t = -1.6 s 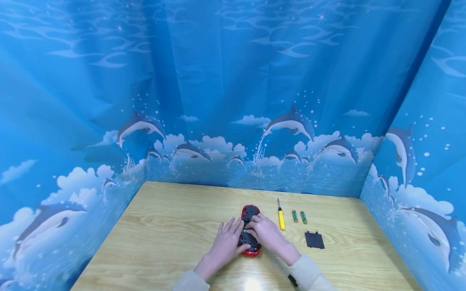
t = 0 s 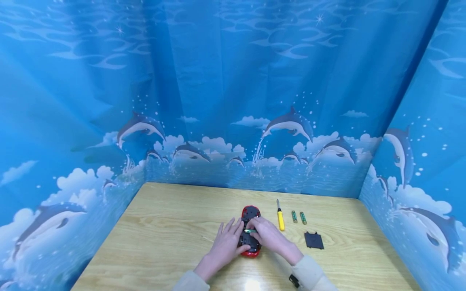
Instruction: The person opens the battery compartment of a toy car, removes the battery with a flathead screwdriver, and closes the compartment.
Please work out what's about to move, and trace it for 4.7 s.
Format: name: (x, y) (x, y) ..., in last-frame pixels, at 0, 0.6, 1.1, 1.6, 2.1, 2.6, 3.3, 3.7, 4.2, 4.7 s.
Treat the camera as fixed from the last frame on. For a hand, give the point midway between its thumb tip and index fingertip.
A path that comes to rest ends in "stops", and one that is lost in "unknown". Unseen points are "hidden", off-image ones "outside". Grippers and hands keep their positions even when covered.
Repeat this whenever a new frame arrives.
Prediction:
green AA battery: (249, 231) (263, 216) (282, 207) (302, 207) (311, 211) (314, 214) stops
right hand: (248, 231) (258, 216) (279, 206) (300, 205) (309, 211) (314, 215) (314, 213) (316, 213) (320, 208) (317, 205)

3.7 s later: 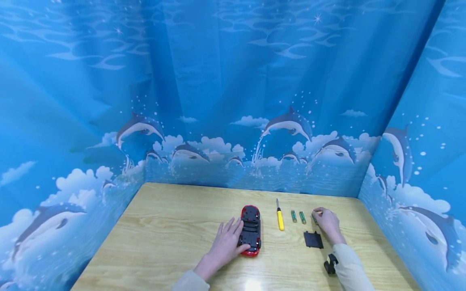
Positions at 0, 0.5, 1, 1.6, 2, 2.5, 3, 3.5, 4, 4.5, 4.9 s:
black battery cover: (313, 240) (313, 240) (313, 240) (313, 240) (313, 240) (314, 240) (313, 240) (309, 229) (299, 222) (291, 218) (283, 216)
right hand: (315, 212) (320, 207) (316, 205) (311, 220) (311, 232) (310, 236) (312, 234) (309, 223) (299, 216) (290, 212) (283, 211)

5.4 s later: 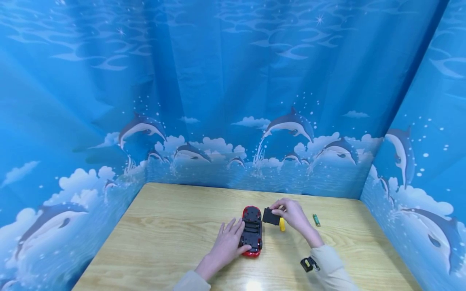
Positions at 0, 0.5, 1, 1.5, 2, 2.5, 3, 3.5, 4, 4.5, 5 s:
black battery cover: (272, 217) (258, 221) (253, 225) (253, 225) stops
right hand: (271, 211) (258, 214) (251, 219) (250, 219) (251, 219) (251, 220) (252, 219) (251, 220) (251, 220) (257, 220) (257, 219)

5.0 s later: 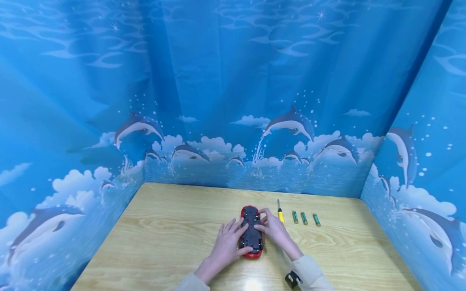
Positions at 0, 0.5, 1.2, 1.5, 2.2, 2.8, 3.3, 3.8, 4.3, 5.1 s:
red toy car: (251, 232) (251, 232) (251, 232) (251, 232) (250, 233) (250, 229) (251, 230) (255, 227) (254, 221) (249, 220)
left hand: (250, 238) (250, 236) (246, 229) (241, 225) (243, 230) (242, 222) (243, 228) (236, 220) (241, 222) (241, 217)
right hand: (256, 220) (256, 219) (258, 218) (258, 220) (253, 227) (248, 224) (250, 229) (254, 226) (253, 221) (252, 218)

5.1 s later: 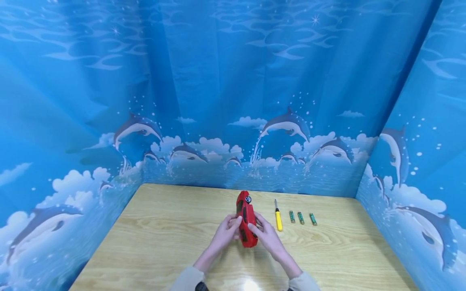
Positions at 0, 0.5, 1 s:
right hand: (249, 218) (251, 222) (253, 227)

